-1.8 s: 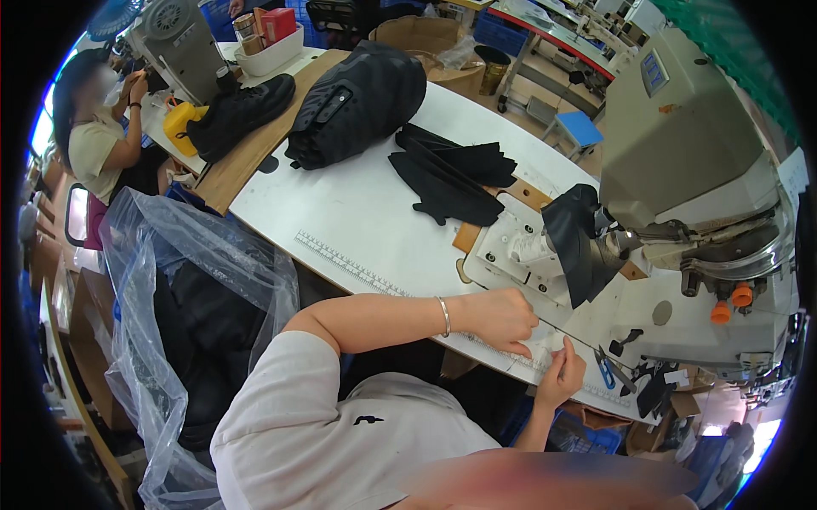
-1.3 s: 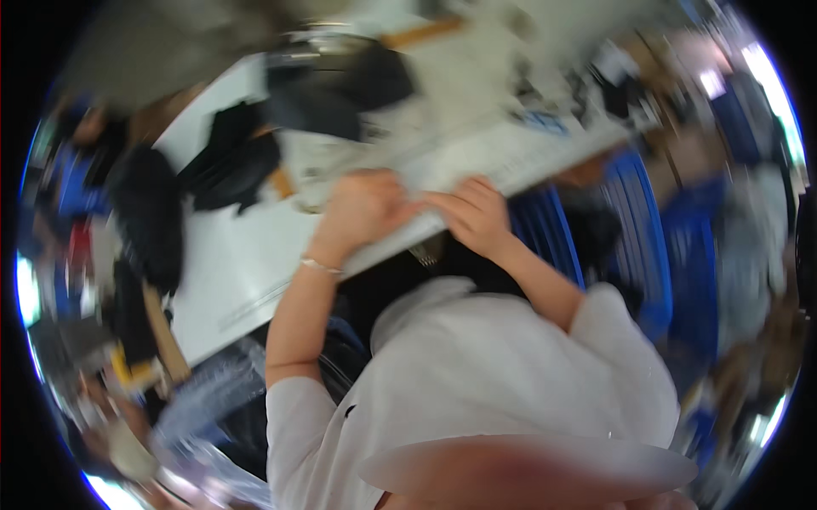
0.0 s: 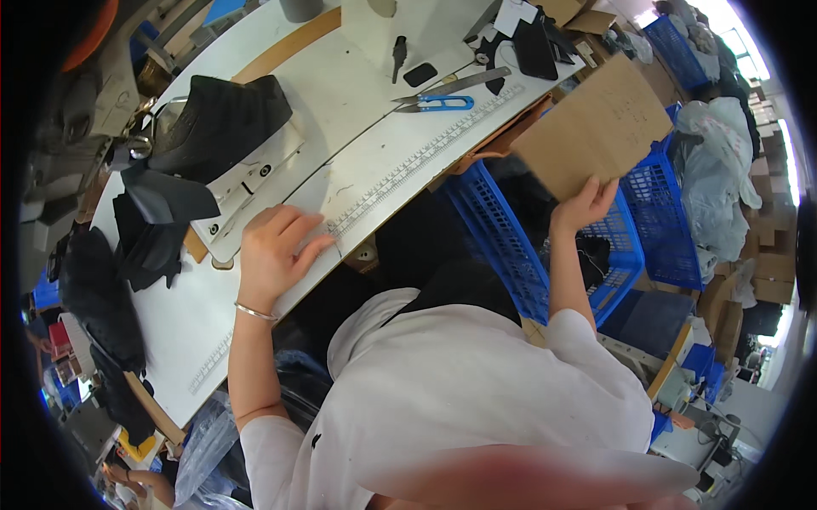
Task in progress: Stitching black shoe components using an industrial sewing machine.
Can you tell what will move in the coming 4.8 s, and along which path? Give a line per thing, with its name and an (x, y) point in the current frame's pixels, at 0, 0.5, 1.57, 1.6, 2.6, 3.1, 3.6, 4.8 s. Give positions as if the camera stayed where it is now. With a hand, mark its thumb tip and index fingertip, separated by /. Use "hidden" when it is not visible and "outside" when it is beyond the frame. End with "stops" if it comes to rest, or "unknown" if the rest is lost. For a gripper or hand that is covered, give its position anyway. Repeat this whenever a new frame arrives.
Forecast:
cardboard sheet with handwritten notes: (592, 130) (373, 190) (365, 198) (365, 198) (361, 195) stops
right hand: (592, 176)/(604, 165) (447, 238)/(445, 203) (442, 249)/(438, 213) (442, 249)/(438, 213) (441, 246)/(439, 208) (442, 243)/(438, 207) stops

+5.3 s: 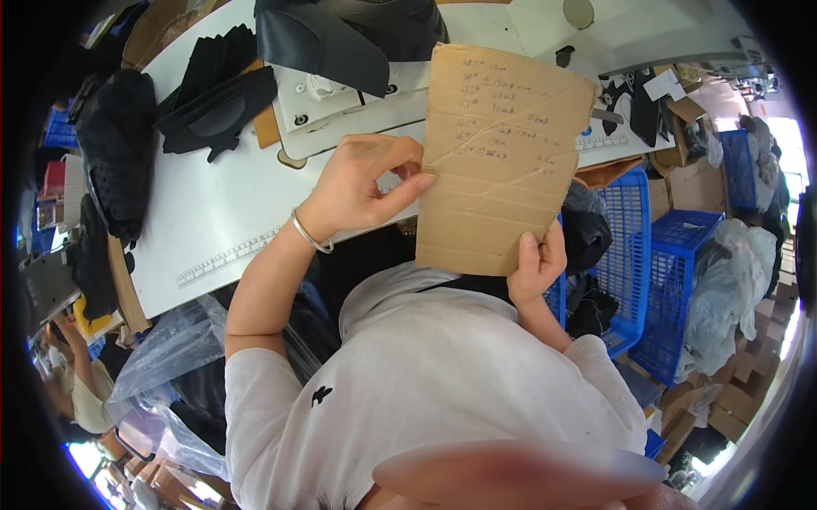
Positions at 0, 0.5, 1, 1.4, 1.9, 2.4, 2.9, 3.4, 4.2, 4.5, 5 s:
cardboard sheet with handwritten notes: (500, 159) (525, 166) (599, 200) (578, 191) stops
black shoe upper: (355, 33) (355, 33) (355, 33) (355, 33) (361, 35) (362, 34) (366, 31) (377, 24) (392, 19) (394, 13) (393, 10)
left hand: (426, 180)/(410, 174) (428, 187)/(417, 180) (433, 177)/(440, 164) (367, 137)/(390, 124) (306, 55)/(315, 6) (308, 54)/(313, 11) (305, 57)/(314, 12) (362, 86)/(345, 31) unknown
right hand: (522, 235)/(529, 204) (533, 249)/(544, 226) (558, 226)/(558, 219) (593, 190)/(591, 181) (380, 26)/outside (382, 23)/outside (387, 23)/outside (408, 23)/outside (425, 7)/outside (435, 12)/outside outside

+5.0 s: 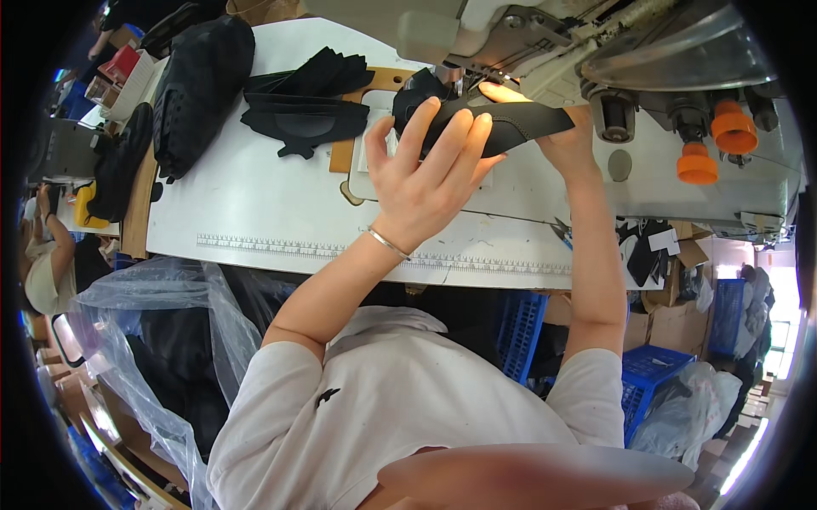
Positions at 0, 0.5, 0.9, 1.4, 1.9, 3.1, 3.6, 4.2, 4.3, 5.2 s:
black shoe upper: (488, 117) (489, 116) (490, 115) (492, 116) (493, 118) (481, 132) (472, 136) (472, 139) (470, 139) (467, 145)
left hand: (484, 155)/(475, 126) (488, 151)/(478, 124) (492, 147)/(479, 123) (488, 143)/(474, 122) (465, 144)/(467, 120) (441, 136)/(453, 110) (438, 134)/(457, 110) (430, 128)/(449, 106) (430, 125)/(448, 103) (428, 121)/(442, 107)
right hand: (521, 113)/(520, 95) (525, 112)/(520, 90) (524, 110)/(524, 87) (530, 112)/(529, 91) (530, 129)/(537, 112) (493, 173)/(483, 123) (495, 165)/(486, 117) (480, 164)/(472, 151) (476, 169)/(468, 154) (478, 180)/(472, 171)

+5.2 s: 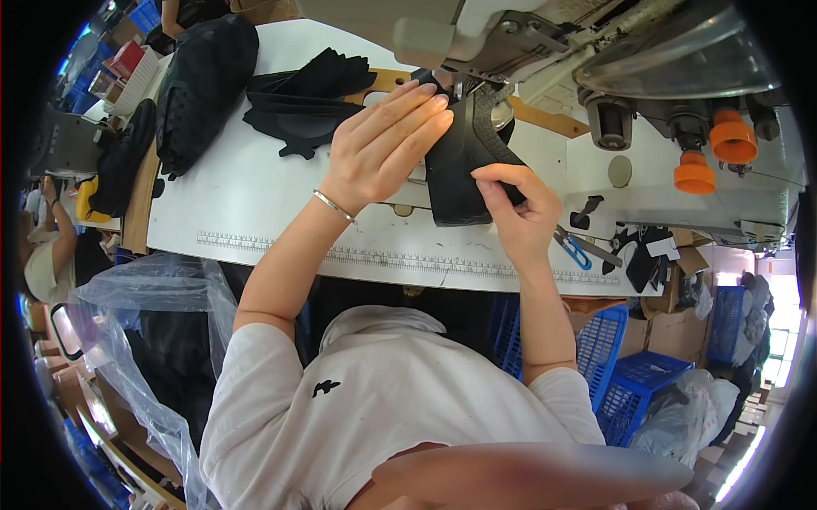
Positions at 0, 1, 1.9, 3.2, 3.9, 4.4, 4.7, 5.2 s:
black shoe upper: (467, 148) (474, 152) (481, 135) (488, 98) (458, 78) (260, 96) (269, 141) (283, 155)
left hand: (428, 123)/(441, 110) (422, 129)/(437, 114) (417, 111)/(436, 95) (423, 116)/(448, 102) (378, 91)/(415, 96) (229, 150)/(229, 123) (226, 193)/(222, 169) (227, 216)/(232, 182)
right hand: (477, 183)/(471, 174) (486, 154)/(479, 148) (463, 159)/(494, 122) (525, 134)/(492, 99) (527, 125)/(494, 94) (366, 197)/(348, 175) (203, 123)/(233, 123) (220, 139)/(244, 141)

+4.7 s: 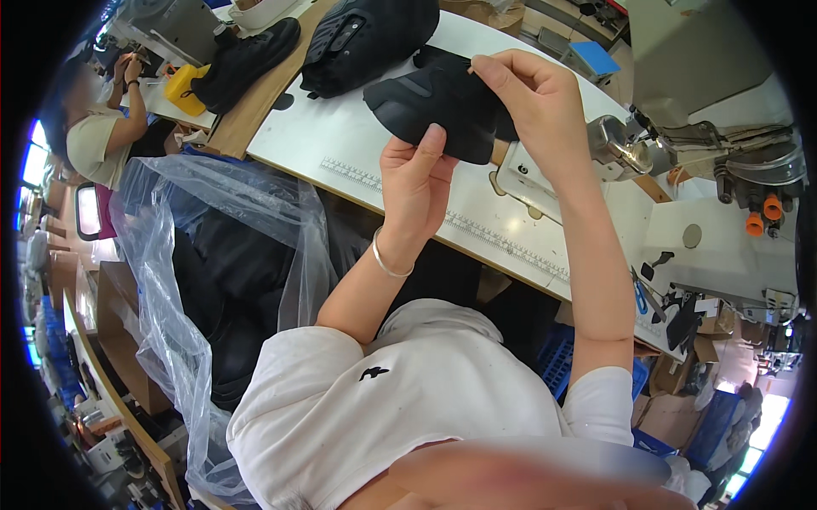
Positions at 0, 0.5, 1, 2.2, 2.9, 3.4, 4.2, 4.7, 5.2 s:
black shoe upper: (437, 110) (446, 127) (446, 144) (373, 54) (366, 29) (382, 34) stops
black curved shoe panel strip: hidden hidden hidden hidden hidden hidden (468, 93) (473, 106) (462, 172)
left hand: (431, 127)/(437, 106) (431, 147)/(443, 122) (437, 150)/(456, 125) (304, 76)/(285, 61) (303, 66)/(295, 47) (362, 73)/(366, 23) (445, 108)/(466, 87) (455, 111)/(474, 88) (491, 191)/(505, 160)
right hand: (474, 59)/(471, 75) (478, 80)/(475, 95) (485, 104)/(482, 105) (563, 277)/(555, 271) (617, 158)/(617, 162) (606, 190)/(622, 158) (560, 349)/(564, 335) (565, 397)/(576, 386) (577, 387)/(578, 386)

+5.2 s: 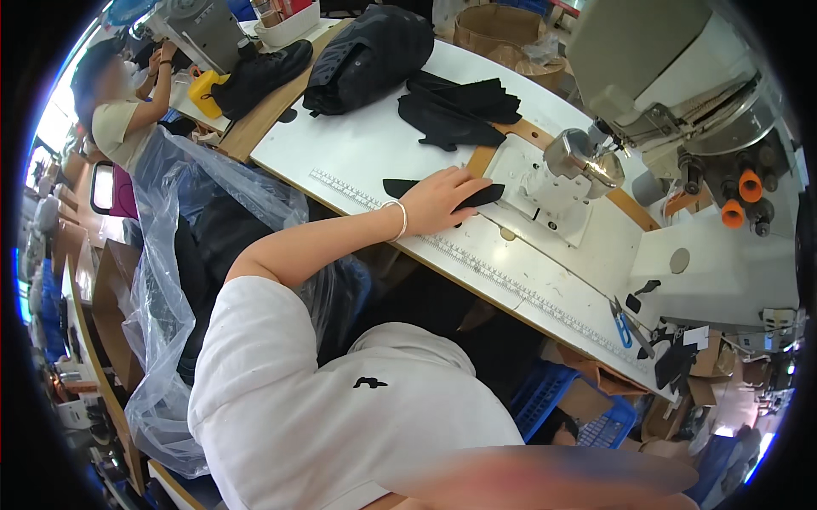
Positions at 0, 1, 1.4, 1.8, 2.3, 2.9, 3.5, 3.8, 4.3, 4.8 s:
black shoe upper: hidden (633, 406) (590, 203) (594, 201) (595, 196) (595, 192) stops
black curved shoe panel strip: (443, 191) (491, 192) (512, 169) (483, 148) (488, 130) (560, 140) (568, 138) (570, 141) (551, 150) (482, 135)
left hand: (470, 211)/(486, 182) (493, 209)/(507, 172) (517, 179)/(541, 157) (541, 180)/(570, 174) (546, 169)/(575, 164) (548, 163)/(577, 160) (551, 162)/(576, 159) (554, 160)/(580, 157) (569, 157)/(575, 150) (566, 164)/(573, 160)
right hand: (560, 430)/(562, 430) (640, 418)/(658, 394) (588, 222)/(587, 193) (585, 220)/(585, 190) (587, 217)/(589, 187) (589, 214)/(590, 183) (593, 211)/(593, 182) (594, 210)/(594, 183) (585, 203)/(586, 183) (586, 206)/(588, 186)

